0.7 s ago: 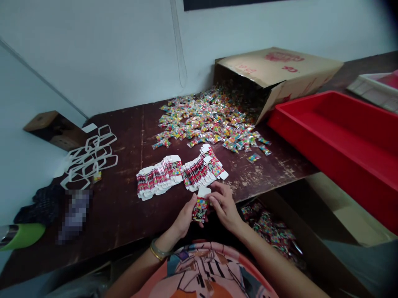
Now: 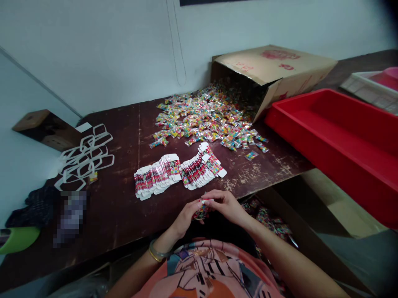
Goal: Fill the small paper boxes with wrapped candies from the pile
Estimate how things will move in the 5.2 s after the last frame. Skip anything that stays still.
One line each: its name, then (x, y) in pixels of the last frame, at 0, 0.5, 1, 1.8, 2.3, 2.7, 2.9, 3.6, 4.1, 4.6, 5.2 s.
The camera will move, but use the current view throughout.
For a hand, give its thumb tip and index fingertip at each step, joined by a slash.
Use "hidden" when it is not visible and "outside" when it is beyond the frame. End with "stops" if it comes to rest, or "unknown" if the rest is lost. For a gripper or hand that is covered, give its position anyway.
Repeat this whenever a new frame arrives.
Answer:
small colorful paper box: (201, 211) (239, 221) hidden hidden hidden hidden hidden hidden hidden hidden hidden
small colorful paper box: (214, 165) (214, 165) (212, 156) (212, 212) (203, 215) (206, 222) (206, 230) (200, 234) (192, 229) (197, 212) (200, 216)
left hand: (202, 203)/(211, 204) (210, 211)/(215, 205) (205, 202)/(210, 198) (218, 224)/(209, 226) (211, 214)/(207, 220) (210, 218)/(210, 229) (206, 218)/(214, 232) (201, 230)/(205, 211) (193, 225)/(194, 216) (202, 219)/(201, 211) (199, 203)/(208, 211)
right hand: (206, 203)/(202, 200) (232, 212)/(226, 212) (222, 176)/(216, 175) (209, 206)/(217, 214) (208, 205)/(208, 203) (211, 213)/(210, 211) (210, 224)/(205, 217) (205, 228)/(195, 224) (213, 217)/(205, 204) (208, 202)/(208, 201) (208, 206)/(206, 201)

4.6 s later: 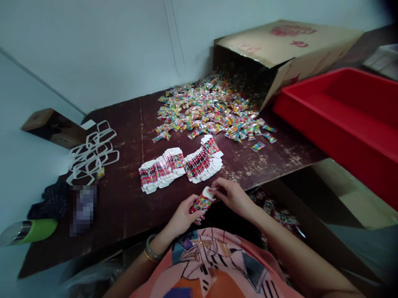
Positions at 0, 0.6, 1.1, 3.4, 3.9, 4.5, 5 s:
small colorful paper box: (211, 147) (211, 147) (211, 147) hidden hidden (203, 206) (210, 219)
left hand: (206, 211)/(205, 204) (202, 195)/(212, 203) (208, 202)/(213, 201) unknown
right hand: (212, 194)/(212, 194) (212, 199)/(210, 193) (207, 202)/(202, 196) unknown

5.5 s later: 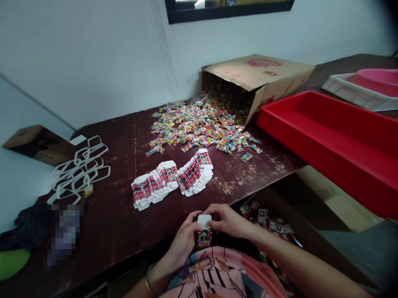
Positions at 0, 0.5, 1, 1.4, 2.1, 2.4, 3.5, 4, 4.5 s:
small colorful paper box: (204, 234) (203, 234) (200, 235) (202, 217) (196, 210) (200, 214) (206, 218) (202, 220) (205, 217)
wrapped colorful candy: (247, 156) (247, 156) (247, 156) (247, 156) (216, 213) (203, 198) hidden hidden hidden
left hand: (202, 225)/(203, 212) (201, 225)/(209, 215) (201, 231)/(206, 212) (201, 224)/(200, 211) (200, 213)/(200, 200) (206, 228)/(203, 206) (205, 217)/(209, 215) (202, 214)/(210, 211) (208, 219)/(212, 210)
right hand: (208, 224)/(202, 220) (202, 219)/(198, 220) (208, 238)/(197, 222) (211, 212)/(205, 204) (220, 216)/(213, 210) (206, 200)/(205, 200) (206, 219)/(202, 211) (205, 209)/(200, 208) (211, 208)/(207, 207)

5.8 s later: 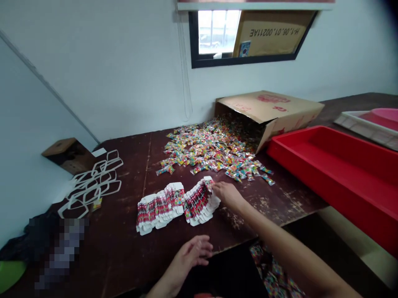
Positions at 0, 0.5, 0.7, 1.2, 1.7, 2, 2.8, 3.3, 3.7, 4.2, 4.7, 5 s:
small colorful paper box: (210, 187) (198, 259) (200, 266) (208, 274) (195, 280) (193, 277) (215, 247) (214, 254) (212, 258) (215, 255) (210, 251) (223, 259)
wrapped colorful candy: hidden hidden hidden hidden hidden hidden (248, 220) (223, 234) hidden hidden hidden hidden
left hand: (199, 242)/(207, 238) (209, 268)/(210, 260) (216, 279)/(211, 277) (206, 267)/(207, 261) (194, 271)/(202, 251) (196, 283)/(197, 243) (216, 248)/(216, 239) (219, 259)/(218, 242) (206, 237)/(217, 249) (213, 252)/(218, 251) (212, 252)/(216, 239) (221, 257)/(225, 239)
right hand: (215, 198)/(211, 195) (203, 254)/(203, 248) (206, 272)/(208, 272) (212, 262)/(210, 261) (197, 263)/(194, 266) (198, 290)/(186, 277) (240, 248)/(240, 226) (231, 236)/(230, 230) (221, 240)/(216, 231) (214, 249)/(212, 245) (213, 239)/(207, 236) (234, 248)/(225, 241)

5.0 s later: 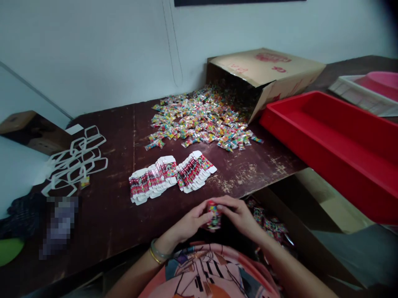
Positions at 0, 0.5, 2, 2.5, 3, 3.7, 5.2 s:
small colorful paper box: (205, 162) (202, 160) (204, 225) (197, 234) (195, 232) (182, 235) (199, 223)
left hand: (212, 215)/(216, 201) (204, 213)/(208, 210) (202, 221)/(200, 208) (197, 226)/(196, 206) (196, 229)/(200, 216) (179, 239)/(190, 221) (196, 209)/(207, 216)
right hand: (223, 207)/(216, 202) (207, 164)/(199, 161) (212, 210)/(213, 211) (200, 218)/(204, 235) (201, 230)/(192, 225) (235, 158)/(233, 153) (206, 200)/(206, 204)

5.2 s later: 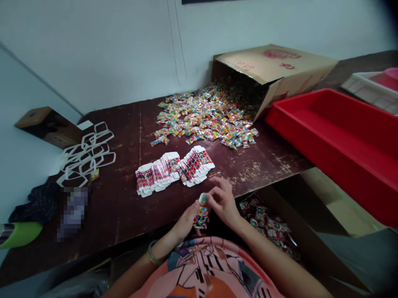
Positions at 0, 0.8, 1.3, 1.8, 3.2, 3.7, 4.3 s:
small colorful paper box: (205, 157) (205, 157) (205, 157) (202, 153) (207, 219) (204, 222) (204, 224)
left hand: (199, 202)/(209, 210) (200, 202)/(208, 199) (205, 209)/(210, 199) (200, 200)/(205, 199) (206, 216)/(206, 209) (204, 211)/(208, 204) (202, 218)/(210, 212)
right hand: (208, 194)/(209, 198) (204, 198)/(199, 197) (236, 206)/(232, 208) (206, 161)/(205, 159) (213, 207)/(213, 208) (208, 208)/(201, 210) (204, 211)/(199, 212)

